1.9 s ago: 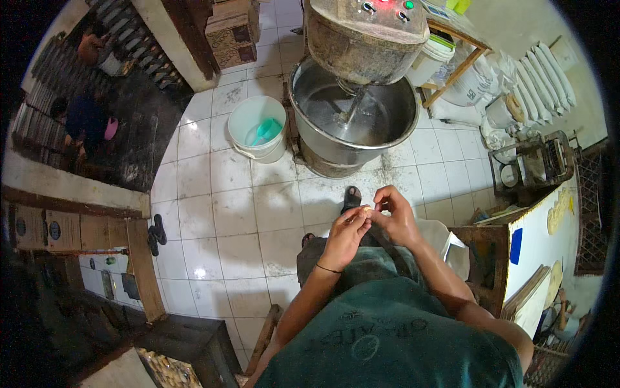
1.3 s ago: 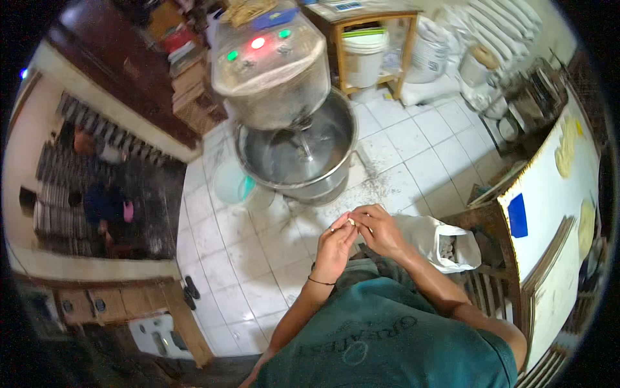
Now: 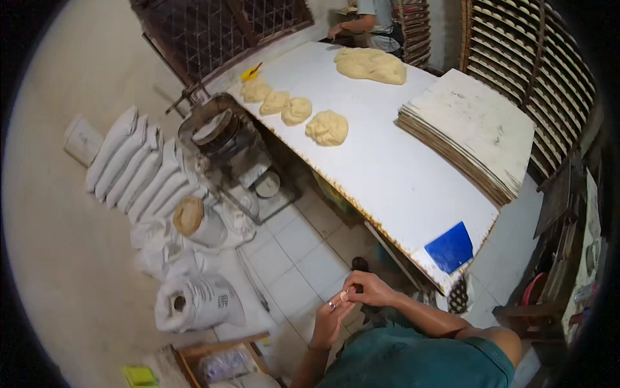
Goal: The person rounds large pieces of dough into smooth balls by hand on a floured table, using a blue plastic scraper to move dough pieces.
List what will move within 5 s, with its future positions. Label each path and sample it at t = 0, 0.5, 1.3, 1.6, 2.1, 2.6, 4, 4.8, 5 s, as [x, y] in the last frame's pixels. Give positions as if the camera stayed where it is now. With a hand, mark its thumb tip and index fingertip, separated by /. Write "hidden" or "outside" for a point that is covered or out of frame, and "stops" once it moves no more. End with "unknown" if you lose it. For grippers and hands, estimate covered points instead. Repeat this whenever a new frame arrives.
blue plastic scraper: [450, 247] [450, 247] [450, 247] [450, 247] [450, 247] [425, 326] hidden hidden hidden
small dough scrap: [344, 294] [314, 159] hidden hidden hidden hidden hidden hidden hidden
left hand: [344, 300]/[348, 292] [315, 160]/[314, 162] [373, 79]/[369, 72] [359, 66]/[361, 69] [333, 102]/[338, 102] [372, 195]/[375, 200] [315, 267]/[317, 268] [250, 255]/[253, 257] [235, 207]/[237, 211]
right hand: [348, 296]/[346, 291] [319, 157]/[315, 149] [305, 288]/[305, 286] [285, 270]/[284, 271] [451, 293]/[450, 306] [416, 336]/[417, 340] [388, 349]/[397, 348] [289, 199]/[293, 203] [265, 169]/[272, 175]

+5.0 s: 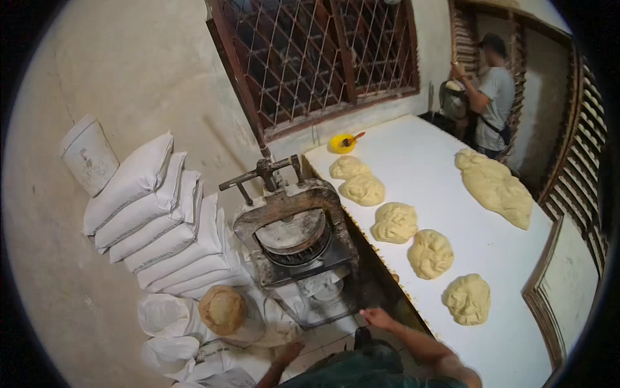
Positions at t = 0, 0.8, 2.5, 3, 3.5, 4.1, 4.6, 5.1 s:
large dough piece: [349, 168] [349, 168] [524, 303] [498, 348] [498, 348] [498, 348] [498, 348] [483, 349]
left hand: [303, 346]/[301, 345] [333, 256]/[342, 255] [287, 147]/[285, 145] [271, 136]/[280, 120] [485, 216]/[490, 154] [510, 276]/[517, 249] [490, 288]/[495, 273] [451, 365]/[473, 355]
right hand: [360, 314]/[365, 321] [341, 235]/[341, 237] [530, 325]/[537, 313] unknown

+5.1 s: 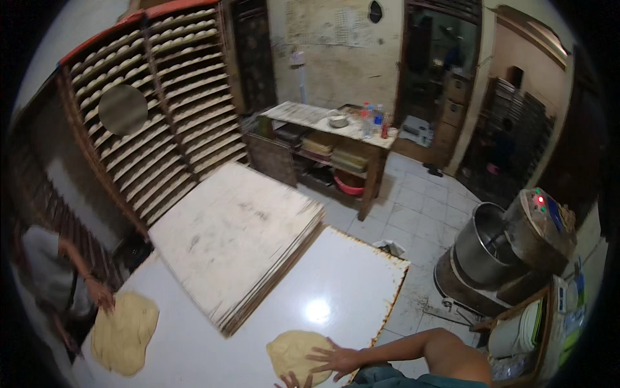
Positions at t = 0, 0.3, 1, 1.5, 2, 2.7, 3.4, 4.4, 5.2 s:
large dough piece: [299, 356] [279, 333] [324, 351] [323, 329] [296, 319] [302, 352] [281, 334] [305, 342] [334, 348]
left hand: outside/[308, 373] [278, 335]/[271, 326] [308, 371]/[304, 360] [319, 320]/[306, 301] [298, 338]/[285, 323] [290, 330]/[263, 321] [281, 341]/[272, 332] [331, 329]/[319, 310] [343, 355]/[330, 351]
right hand: [336, 379]/[310, 371] [288, 330]/[282, 317] [337, 361]/[327, 339] [339, 349]/[344, 330] [304, 336]/[300, 307] [301, 327]/[308, 305] [291, 348]/[280, 330] [334, 336]/[331, 317] [347, 358]/[347, 344]

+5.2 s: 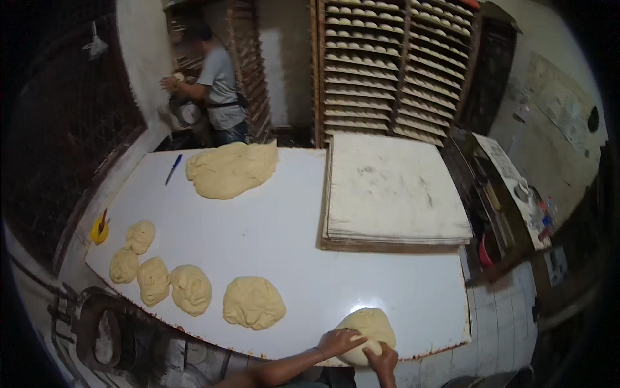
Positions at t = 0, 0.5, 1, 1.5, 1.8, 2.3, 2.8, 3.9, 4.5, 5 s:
large dough piece: [366, 336] [359, 336] [364, 328] [361, 333] [360, 334] [357, 323] [378, 285] [367, 283] [358, 310] [346, 337]
left hand: [370, 344]/[365, 333] [320, 376]/[373, 365] [377, 341]/[377, 330] [383, 365]/[384, 343] outside [372, 333]/[371, 305] [366, 297]/[361, 291] [350, 263]/[369, 266] [363, 272]/[358, 277] [351, 306]/[346, 296]
right hand: [366, 350]/[378, 342] [352, 353]/[368, 343] [359, 349]/[363, 342] [357, 355]/[367, 340] [358, 365]/[378, 347] [363, 330]/[373, 312] [371, 302]/[376, 299] [385, 265]/[364, 269] [369, 279]/[366, 290] [375, 315]/[377, 309]

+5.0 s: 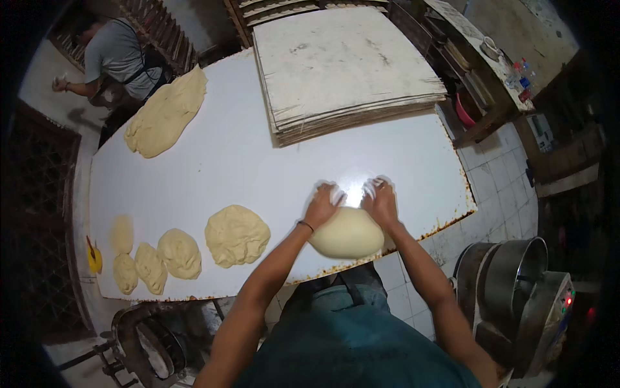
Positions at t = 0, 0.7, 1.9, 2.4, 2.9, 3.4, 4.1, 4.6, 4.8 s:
large dough piece: [347, 233] [354, 190] [349, 196] [374, 224] [343, 204] [220, 260] [110, 280] stops
large dough piece: [125, 274] [125, 274] [125, 274] [125, 274] [125, 274] [125, 274] [125, 275] [140, 266] [128, 277]
left hand: [340, 198]/[331, 187] [321, 165]/[323, 171] [297, 205]/[304, 196] [354, 209]/[346, 207] [306, 214]/[308, 193] [161, 286]/[161, 272] [162, 347]/[162, 342] [168, 355]/[169, 350] [166, 357]/[168, 353]
right hand: [369, 200]/[369, 193] [349, 149]/[343, 160] [334, 153]/[327, 162] [374, 192]/[367, 195] [369, 173]/[343, 170] [214, 234]/[205, 246] [121, 270]/[126, 274] [133, 258]/[138, 246] [121, 270]/[124, 269]

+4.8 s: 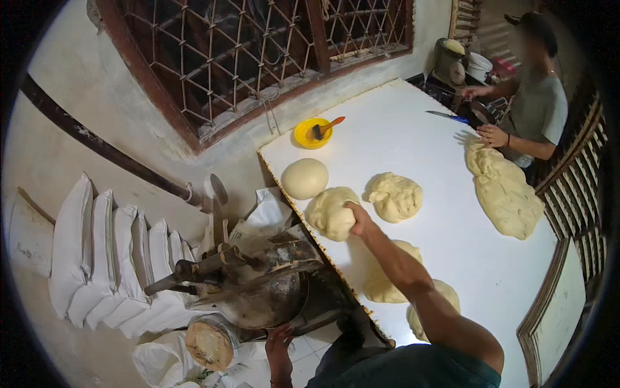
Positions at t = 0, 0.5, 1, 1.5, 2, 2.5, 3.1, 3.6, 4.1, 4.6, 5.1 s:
large dough piece: [333, 212] [546, 259] outside [510, 386] outside outside hidden outside [489, 387] hidden outside
left hand: [279, 333]/[283, 328] [341, 329]/[346, 324] [456, 384]/[463, 380] [500, 386]/[509, 377] outside [499, 379]/[509, 368] unknown
right hand: [343, 203]/[339, 200] [567, 315]/[580, 277] outside outside outside outside unknown

